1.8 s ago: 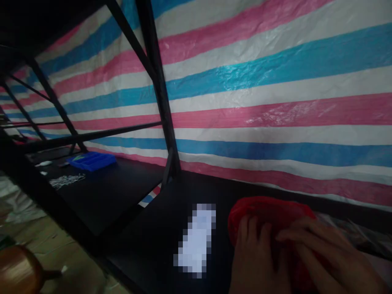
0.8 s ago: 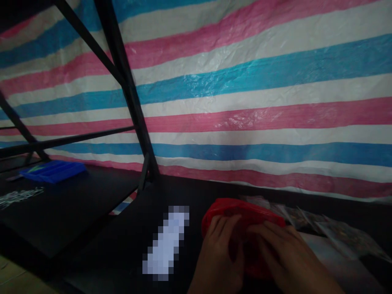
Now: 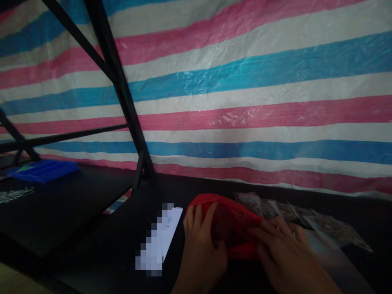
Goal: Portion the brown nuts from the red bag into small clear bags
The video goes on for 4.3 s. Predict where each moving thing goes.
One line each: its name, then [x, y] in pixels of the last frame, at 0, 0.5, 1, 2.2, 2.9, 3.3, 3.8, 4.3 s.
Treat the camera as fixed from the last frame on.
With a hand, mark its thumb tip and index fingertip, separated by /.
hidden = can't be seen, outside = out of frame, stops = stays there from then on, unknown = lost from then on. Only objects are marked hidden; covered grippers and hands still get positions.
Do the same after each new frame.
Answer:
red plastic bag of nuts: [227, 225] [215, 243] [236, 244] [230, 243] [226, 252] [224, 239] [231, 243] [241, 245]
small clear zip bag: [338, 231] [338, 231] [335, 228] [317, 207] [368, 244] stops
left hand: [209, 240]/[214, 204] [196, 236]/[205, 230] [214, 223]/[221, 210] [267, 199]/[269, 194] [230, 270]/[227, 232] [221, 272]/[210, 226] [220, 268]/[221, 226] [232, 287]/[240, 243]
right hand: [261, 241]/[242, 233] [252, 246]/[242, 261] [337, 227]/[321, 218] [335, 226]/[316, 220] [258, 258]/[238, 249] [269, 252]/[237, 232] [268, 249]/[246, 234] [284, 234]/[264, 229]

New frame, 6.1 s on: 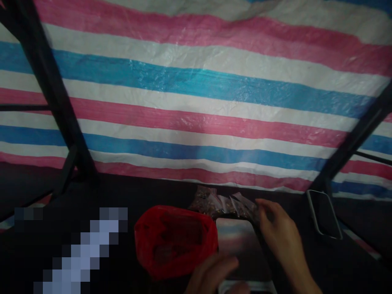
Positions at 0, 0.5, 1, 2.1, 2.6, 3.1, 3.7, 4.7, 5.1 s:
small clear zip bag: hidden [264, 222] [238, 244] [102, 259] [153, 244] [191, 233] [175, 231] [157, 224] [162, 222]
small clear plastic cup: hidden hidden hidden [167, 236] [269, 237] [277, 247] stops
right hand: [257, 205]/[250, 201] [259, 220]/[258, 215] [255, 246]/[243, 241] [170, 234]/[162, 233] [271, 237]/[260, 225] [200, 241]/[195, 246] [195, 217]/[193, 217] [173, 216]/[168, 207] [180, 215]/[179, 201]

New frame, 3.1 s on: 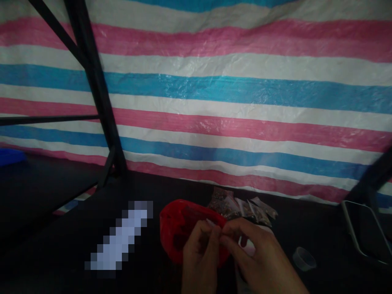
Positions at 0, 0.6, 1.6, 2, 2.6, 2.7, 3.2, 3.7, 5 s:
small clear zip bag: [213, 227] [202, 223] [186, 216] [190, 215] [187, 215] [184, 214] [184, 212] [189, 210] [288, 235]
left hand: [219, 227]/[215, 246] [200, 219]/[202, 236] [177, 224]/[186, 216] [180, 220]/[185, 217] [179, 220]/[185, 219] [177, 219]/[183, 218] [178, 219]/[186, 216] [179, 219]/[185, 216] [185, 221]/[187, 217]
right hand: [220, 237]/[215, 242] [215, 214]/[212, 215] [193, 212]/[188, 204] [199, 212]/[198, 199] [195, 207]/[198, 192] [194, 209]/[198, 192] [194, 212]/[195, 196] [198, 211]/[200, 197] unknown

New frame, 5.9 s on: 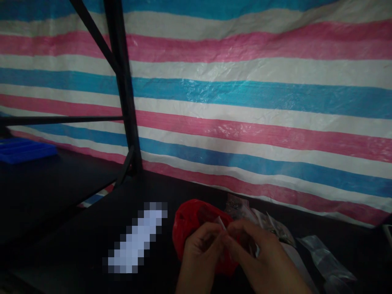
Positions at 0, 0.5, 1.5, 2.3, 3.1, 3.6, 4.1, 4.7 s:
red plastic bag of nuts: [201, 233] [201, 233] [201, 233] [206, 239] stops
small clear zip bag: [223, 229] [220, 234] [214, 233] [210, 220] [327, 248] [332, 256] stops
small clear zip bag: [280, 230] [280, 230] [280, 230] [280, 230] [280, 230] [267, 224] [262, 223] [224, 229]
left hand: [233, 232]/[228, 239] [222, 224]/[219, 237] [211, 220]/[210, 232] [189, 225]/[195, 217] [185, 223]/[186, 213] [203, 241]/[214, 235] [202, 245]/[214, 247] [230, 231]/[227, 228]
right hand: [224, 237]/[223, 245] [226, 232]/[224, 241] [224, 216]/[221, 212] [220, 214]/[217, 199] [337, 248]/[337, 237] [273, 221]/[271, 225] [270, 221]/[270, 224] [227, 235]/[230, 222]

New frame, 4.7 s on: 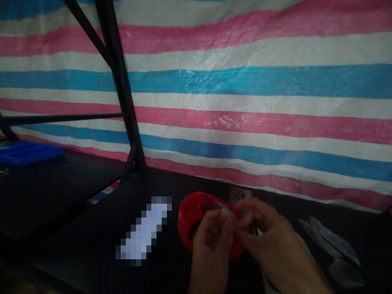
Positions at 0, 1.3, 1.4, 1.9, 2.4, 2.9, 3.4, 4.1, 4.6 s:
small clear zip bag: [228, 216] [223, 208] [224, 209] [221, 209] [222, 208] [224, 209] [229, 207] [336, 223] [326, 234]
left hand: [234, 219]/[231, 216] [204, 209]/[207, 199] [208, 211]/[211, 200] [208, 211]/[214, 203] [208, 210]/[212, 199] [208, 212]/[209, 205] [210, 212]/[209, 205] unknown
right hand: [231, 222]/[234, 210] [224, 208]/[224, 194] [222, 210]/[221, 194] [226, 205]/[223, 191] [226, 205]/[223, 192] [229, 203]/[230, 190] [230, 204]/[232, 191] [341, 223]/[363, 216] [328, 235]/[321, 231]

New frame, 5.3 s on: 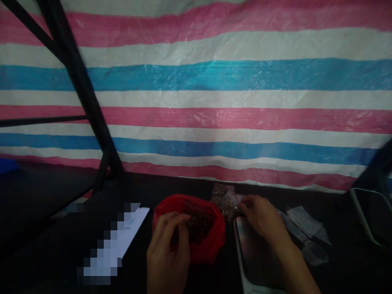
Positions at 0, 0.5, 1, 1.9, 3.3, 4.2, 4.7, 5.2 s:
small clear zip bag: [241, 204] [244, 192] [179, 224] [191, 219] [191, 215] [202, 206] [301, 220] [295, 218]
left hand: [182, 221]/[190, 220] [184, 227]/[193, 227] [179, 216]/[183, 233] [187, 216]/[190, 231] [180, 218]/[190, 211] [175, 217]/[182, 211] [168, 220]/[171, 213] [176, 219]/[180, 214]
right hand: [242, 202]/[239, 205] [245, 185]/[249, 177] [179, 224]/[183, 208] [194, 207]/[194, 204] [197, 206]/[202, 195] [204, 198]/[210, 186] [309, 207]/[317, 202] [301, 206]/[294, 203]

